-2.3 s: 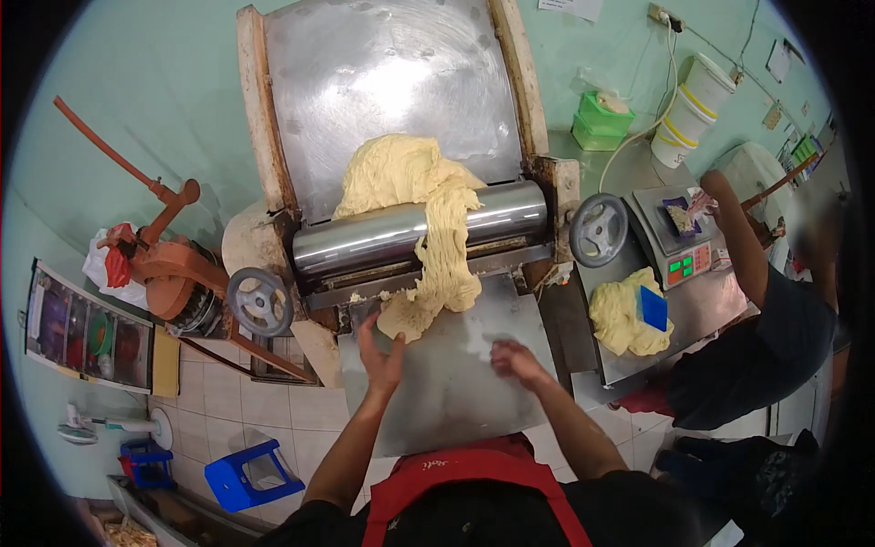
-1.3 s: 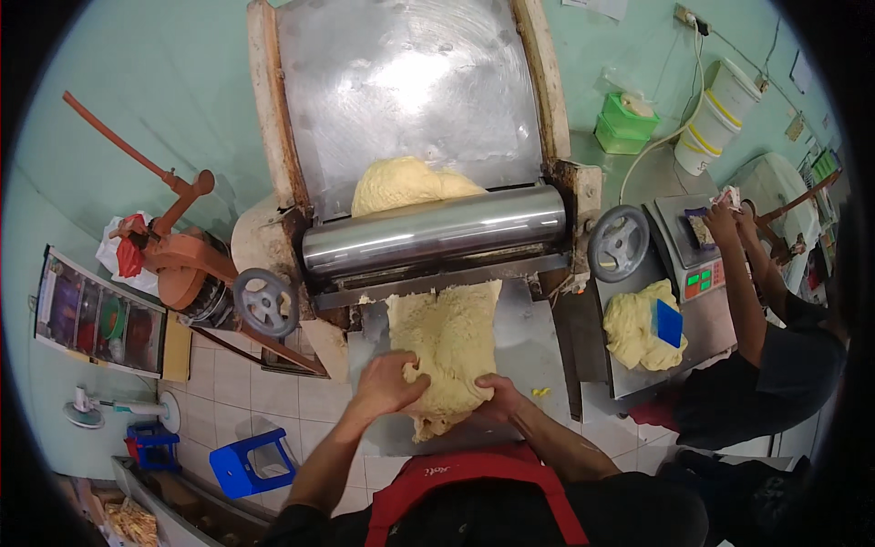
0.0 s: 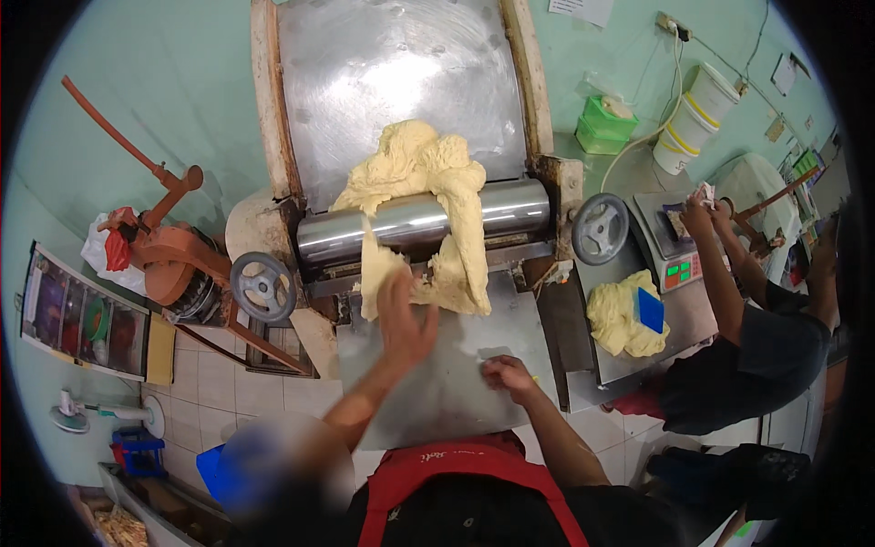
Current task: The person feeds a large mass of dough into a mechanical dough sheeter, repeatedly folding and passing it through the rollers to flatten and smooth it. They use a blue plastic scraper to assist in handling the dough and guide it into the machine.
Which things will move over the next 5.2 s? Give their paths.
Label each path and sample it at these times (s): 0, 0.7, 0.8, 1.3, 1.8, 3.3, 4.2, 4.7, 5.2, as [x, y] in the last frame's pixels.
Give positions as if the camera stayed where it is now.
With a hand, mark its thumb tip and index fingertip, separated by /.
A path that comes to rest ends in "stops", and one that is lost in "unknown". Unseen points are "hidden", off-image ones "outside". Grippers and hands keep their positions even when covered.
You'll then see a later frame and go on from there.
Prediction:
large mass of yellow dough: [427, 178] [432, 185] [444, 279] [435, 249] [435, 165] [446, 319] [423, 197] [437, 185] [419, 174]
left hand: [432, 307]/[408, 270] [385, 307]/[377, 291] [402, 321]/[397, 307] [421, 299]/[372, 216] [417, 157]/[389, 140] [411, 330]/[402, 322] [435, 186]/[404, 142] [429, 174]/[404, 160] [383, 322]/[368, 310]
right hand: [487, 361]/[484, 364] [439, 281]/[427, 279] [440, 294]/[423, 296] [449, 250]/[426, 231] [458, 378]/[451, 379] [483, 336]/[484, 309] [437, 248]/[420, 235] [449, 375]/[445, 368] [504, 317]/[502, 318]

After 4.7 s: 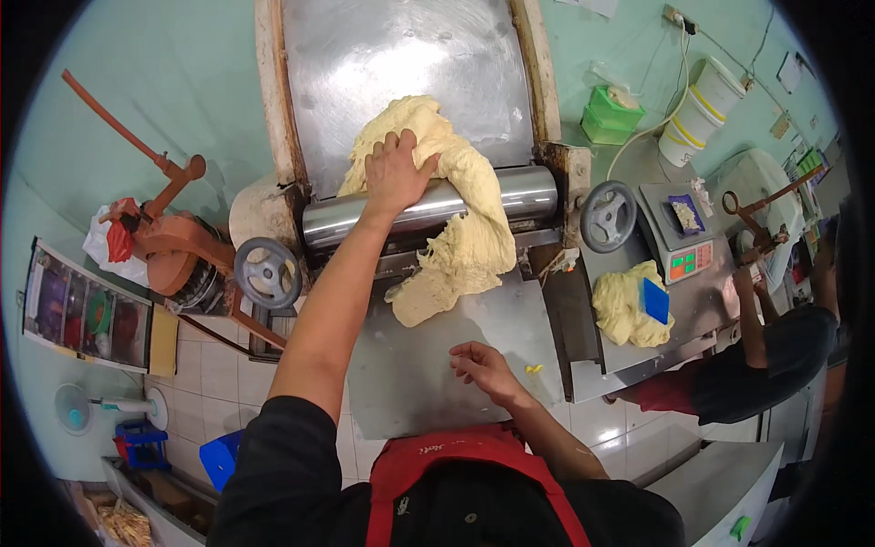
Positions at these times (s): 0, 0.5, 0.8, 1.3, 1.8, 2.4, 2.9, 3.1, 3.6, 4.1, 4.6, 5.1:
large mass of yellow dough: [444, 171] [426, 160] [430, 172] [460, 273] [426, 184] [429, 211] [410, 173] [410, 180] [429, 330] [436, 166] [460, 173] [430, 151]
left hand: [438, 160]/[412, 145] [389, 308]/[374, 297] [380, 279]/[378, 278] [439, 347]/[438, 356] [444, 209]/[387, 170] [433, 142]/[416, 129] [405, 311]/[374, 301] [379, 289]/[373, 279] [408, 373]/[404, 349] [452, 173]/[417, 135] [460, 142]/[436, 122] [397, 325]/[378, 301]
right hand: [456, 363]/[452, 355] [510, 305]/[508, 306] [493, 261]/[479, 264] [477, 321]/[454, 327] [453, 198]/[414, 197] [475, 358]/[469, 362] [517, 266]/[509, 269] [478, 277]/[477, 271] [458, 366]/[433, 357] [488, 200]/[450, 183] [472, 349]/[466, 347] [523, 304]/[517, 307]

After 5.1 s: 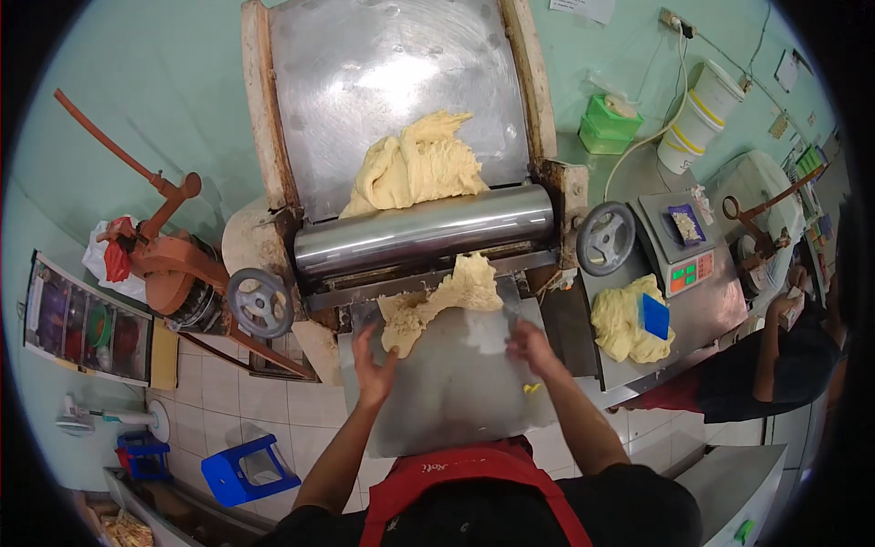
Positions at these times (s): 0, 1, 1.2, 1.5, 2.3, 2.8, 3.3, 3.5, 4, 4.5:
large mass of yellow dough: [418, 171] [443, 352] [430, 327] [438, 188] [434, 178] [415, 187] [447, 331] [434, 345] [434, 210] [444, 208]
left hand: [390, 349]/[371, 324] [441, 407]/[429, 379] [447, 370]/[441, 288] [451, 214]/[417, 161] [431, 285]/[411, 254] [400, 299]/[389, 291] [423, 371]/[418, 368] [413, 386]/[396, 375] [413, 192]/[366, 158] [423, 182]/[396, 162]
right hand: [518, 322]/[512, 324] [450, 382]/[427, 371] [471, 335]/[436, 293] [461, 241]/[451, 213] [491, 356]/[487, 350] [498, 269]/[488, 275] [479, 337]/[456, 349] [465, 362]/[432, 363] [446, 269]/[413, 246] [453, 382]/[448, 378]

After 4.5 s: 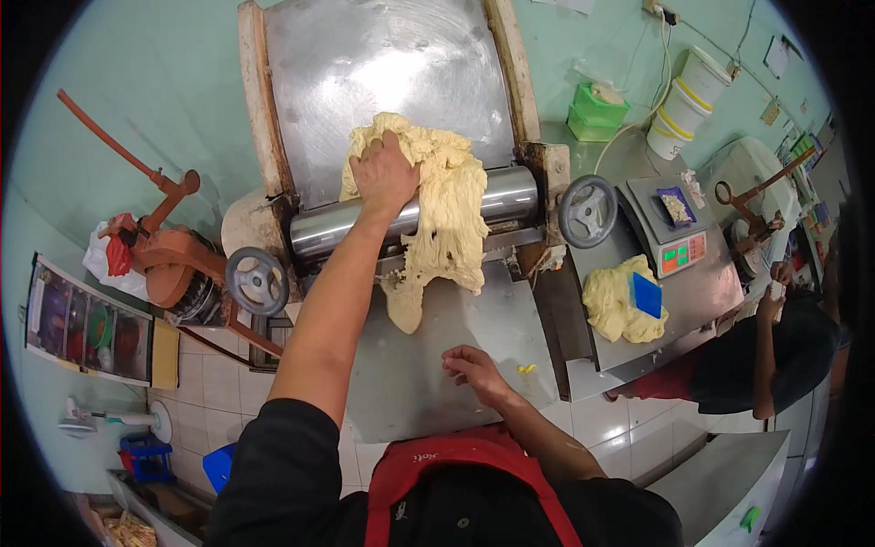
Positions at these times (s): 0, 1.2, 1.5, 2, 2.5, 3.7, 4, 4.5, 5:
large mass of yellow dough: [437, 191] [441, 316] [431, 336] [424, 201] [426, 151] [429, 322] [433, 325] [412, 275] [414, 204]
left hand: [417, 167]/[391, 148] [412, 291]/[399, 285] [415, 362]/[401, 349] [436, 211]/[407, 134] [438, 169]/[407, 137] [398, 296]/[397, 294] [405, 372]/[401, 358] [435, 209]/[418, 147] [427, 146]/[406, 111]
right hand: [449, 362]/[444, 359] [444, 286]/[443, 275] [449, 366]/[444, 352] [463, 205]/[447, 181] [469, 364]/[467, 355] [441, 273]/[455, 251] [472, 346]/[469, 318] [463, 320]/[444, 272] [405, 338]/[399, 319]

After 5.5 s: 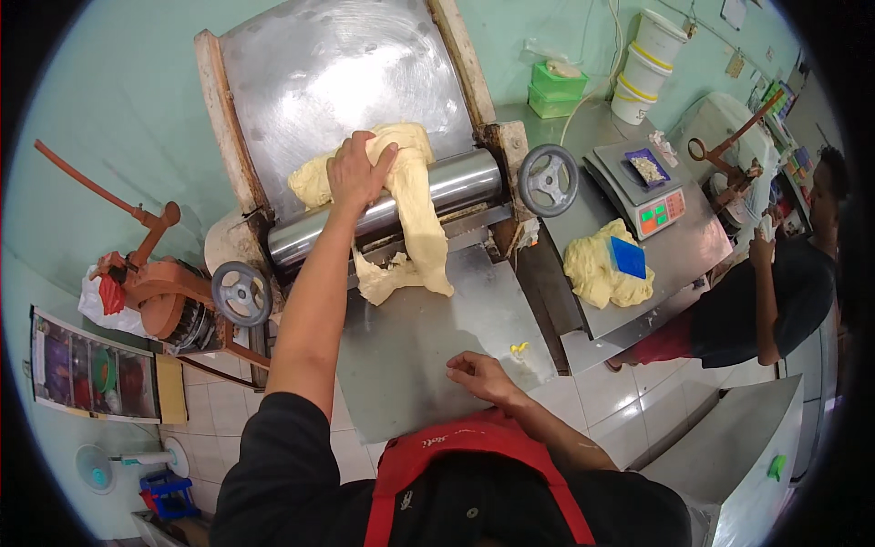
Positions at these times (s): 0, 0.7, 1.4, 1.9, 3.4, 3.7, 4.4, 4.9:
large mass of yellow dough: [403, 178] [381, 175] [420, 293] [406, 316] [368, 166] [377, 177] [412, 297] [386, 194]
left hand: [395, 149]/[369, 140] [354, 296]/[358, 300] [400, 300]/[394, 295] [378, 360]/[368, 358] [402, 312]/[364, 286] [386, 301]/[365, 290] [415, 335]/[373, 300] [397, 193]/[350, 151]
right hand: [450, 374]/[451, 367] [476, 264]/[477, 256] [429, 278]/[428, 274] [422, 325]/[400, 323] [476, 316]/[474, 316] [483, 248]/[477, 254] [416, 302]/[385, 307] [420, 234]/[390, 222]

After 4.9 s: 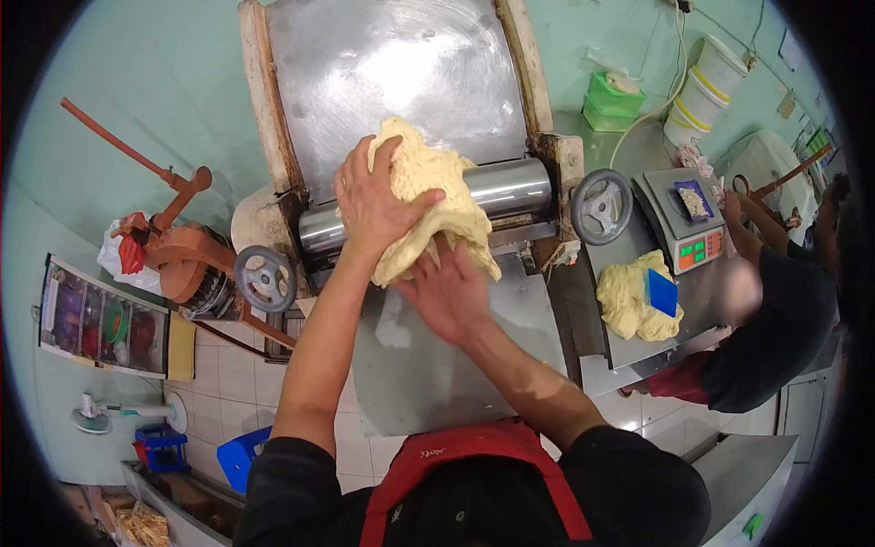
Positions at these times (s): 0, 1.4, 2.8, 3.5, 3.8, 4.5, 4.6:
large mass of yellow dough: [429, 191] [421, 158] [436, 350] [441, 161] [451, 158] [413, 164] [413, 164]
left hand: [443, 193]/[397, 142] [434, 291]/[401, 254] [420, 362]/[401, 341] [424, 138]/[392, 113] [437, 132]/[419, 117] [410, 308]/[388, 292] [403, 298]/[388, 292]
right hand: [460, 240]/[431, 222] [486, 353]/[480, 355] [443, 344]/[424, 346] [427, 323]/[409, 322] [480, 351]/[472, 353] [520, 286]/[510, 290] [524, 257]/[511, 261]

